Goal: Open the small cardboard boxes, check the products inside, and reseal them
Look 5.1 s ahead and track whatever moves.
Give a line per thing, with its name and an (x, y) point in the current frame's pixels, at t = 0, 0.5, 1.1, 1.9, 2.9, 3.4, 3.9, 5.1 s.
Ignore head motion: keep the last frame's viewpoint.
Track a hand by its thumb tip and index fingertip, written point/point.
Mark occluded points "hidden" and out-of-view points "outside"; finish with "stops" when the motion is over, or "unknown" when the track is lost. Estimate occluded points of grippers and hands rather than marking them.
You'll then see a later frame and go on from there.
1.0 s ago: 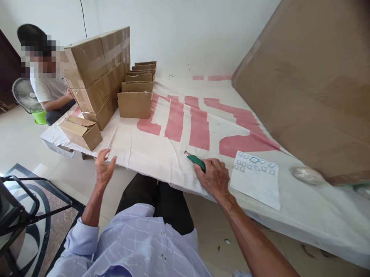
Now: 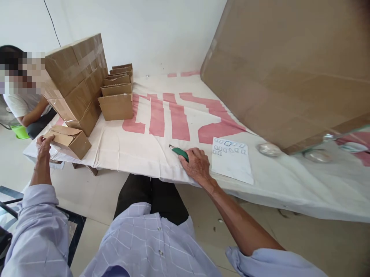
small cardboard box: (69, 142) (104, 143) (127, 142) (153, 150) (170, 147) (157, 152) (126, 149) (137, 154)
green utility knife: (180, 153) (180, 152) (180, 151) (185, 155) (190, 157) stops
left hand: (54, 131)/(47, 134) (88, 146)/(81, 146) (112, 152)/(101, 138) (132, 166)/(126, 145) (154, 173)/(150, 139) (141, 171)/(131, 145) (109, 162)/(106, 145) (122, 162)/(115, 144)
right hand: (181, 156)/(182, 155) (180, 155)/(182, 154) (180, 155)/(181, 154) (182, 156)/(183, 154) (188, 139)/(183, 135) (179, 140)/(176, 133) (141, 158)/(151, 133) (171, 149)/(163, 144)

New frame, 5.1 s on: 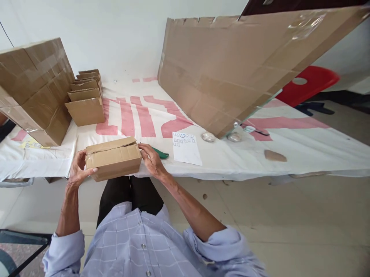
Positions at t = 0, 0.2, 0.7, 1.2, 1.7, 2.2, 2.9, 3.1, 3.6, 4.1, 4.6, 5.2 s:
small cardboard box: (114, 158) (114, 159) (116, 161) (117, 162) (115, 165) (116, 166) (116, 167) (117, 167) (119, 164) (119, 163) (117, 167) (116, 168)
green utility knife: (160, 154) (149, 149) (151, 150) (136, 148) (119, 153) (115, 151) (107, 155) (107, 156) (134, 141) (154, 157) hidden hidden
left hand: (97, 170)/(88, 153) (97, 170)/(90, 154) (99, 172)/(93, 155) (102, 172)/(96, 156) (105, 174)/(99, 158) (106, 175)/(100, 159) stops
right hand: (140, 150)/(134, 147) (146, 152)/(144, 148) (154, 154)/(152, 152) (135, 149)/(135, 150) (120, 154)/(118, 156) (116, 152)/(114, 154) (107, 155)/(112, 156) (109, 155)/(115, 156) (132, 141)/(131, 142) (150, 146)/(151, 147) (98, 157)/(94, 159) (95, 157)/(96, 161)

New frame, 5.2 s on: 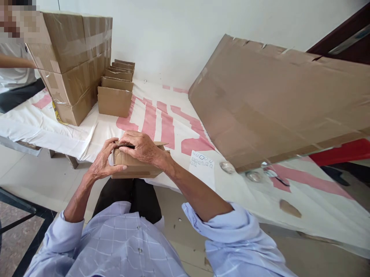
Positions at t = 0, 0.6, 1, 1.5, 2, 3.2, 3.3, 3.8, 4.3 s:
small cardboard box: (138, 163) (138, 162) (138, 161) (138, 159) (137, 153) stops
left hand: (128, 168)/(123, 148) (128, 168)/(124, 149) (128, 168)/(124, 149) (128, 168)/(122, 149) (126, 159)/(120, 141) (127, 159)/(120, 140) (127, 159)/(120, 140) (127, 157)/(120, 140) (123, 157)/(119, 140)
right hand: (119, 145)/(118, 149) (122, 143)/(122, 149) (121, 139)/(125, 143) (121, 125)/(127, 132) (213, 142)/(207, 144) (237, 159)/(231, 157) (236, 159)/(231, 157) (224, 160)/(223, 159) (226, 159)/(224, 158)

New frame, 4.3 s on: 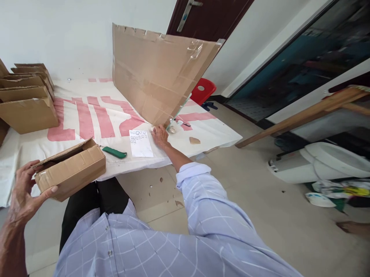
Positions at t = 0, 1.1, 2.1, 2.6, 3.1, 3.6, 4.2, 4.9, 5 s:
small cardboard box: (71, 169) (72, 169) (72, 177) (75, 179) stops
left hand: (56, 184)/(45, 168) (57, 184)/(45, 168) (64, 195)/(51, 173) (66, 197)/(52, 170) (66, 195)/(53, 171) stops
right hand: (153, 133)/(152, 132) (151, 133)/(154, 131) (77, 164)/(74, 163) (55, 183)/(47, 184) (51, 182)/(45, 187) (43, 181)/(40, 190) (37, 183)/(39, 191) (47, 179)/(51, 185) (50, 179)/(51, 184)

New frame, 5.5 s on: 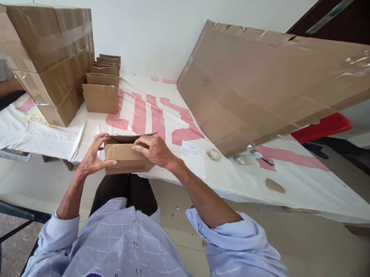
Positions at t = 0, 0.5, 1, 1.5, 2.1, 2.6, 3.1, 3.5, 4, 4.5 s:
small cardboard box: (128, 155) (131, 152) (132, 152) (131, 150) (129, 150) (132, 153) (132, 153) (133, 149) (135, 147) (141, 148)
green lidded can: hidden hidden hidden (131, 151) (131, 151) (128, 152) (126, 153) (126, 143) (138, 126) (138, 117)
left hand: (119, 164)/(113, 140) (115, 158)/(112, 136) (115, 159)/(113, 138) (113, 150)/(113, 134) (119, 163)/(111, 132) (118, 166)/(112, 132) (118, 166)/(112, 133) (118, 162)/(111, 130) (119, 154)/(112, 121) (137, 121)/(128, 82)
right hand: (132, 146)/(134, 149) (150, 144)/(152, 148) (155, 143)/(157, 147) (141, 173)/(143, 177) (144, 157)/(142, 158) unknown

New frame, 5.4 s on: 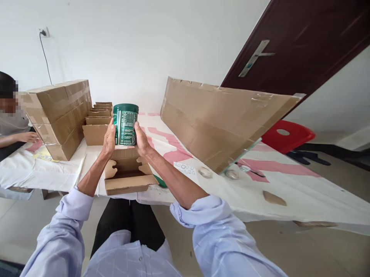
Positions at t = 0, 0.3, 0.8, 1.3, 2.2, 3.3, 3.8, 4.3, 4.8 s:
small cardboard box: (128, 172) (128, 172) (128, 172) (128, 172) (128, 172) (131, 171) (140, 173) (142, 171) (127, 166)
green lidded can: (125, 125) (124, 128) (124, 130) (125, 118) (135, 130) hidden (104, 139) stops
left hand: (113, 124)/(117, 116) (114, 126)/(118, 121) (116, 127)/(120, 123) (112, 119)/(117, 110) (139, 140)/(127, 115) unknown
right hand: (127, 121)/(118, 122) (134, 119)/(118, 126) (134, 121)/(121, 127) (137, 114)/(122, 113) (147, 128)/(131, 128) (139, 162)/(139, 155) (149, 161)/(149, 159) (153, 163)/(151, 161) (152, 152)/(146, 159)

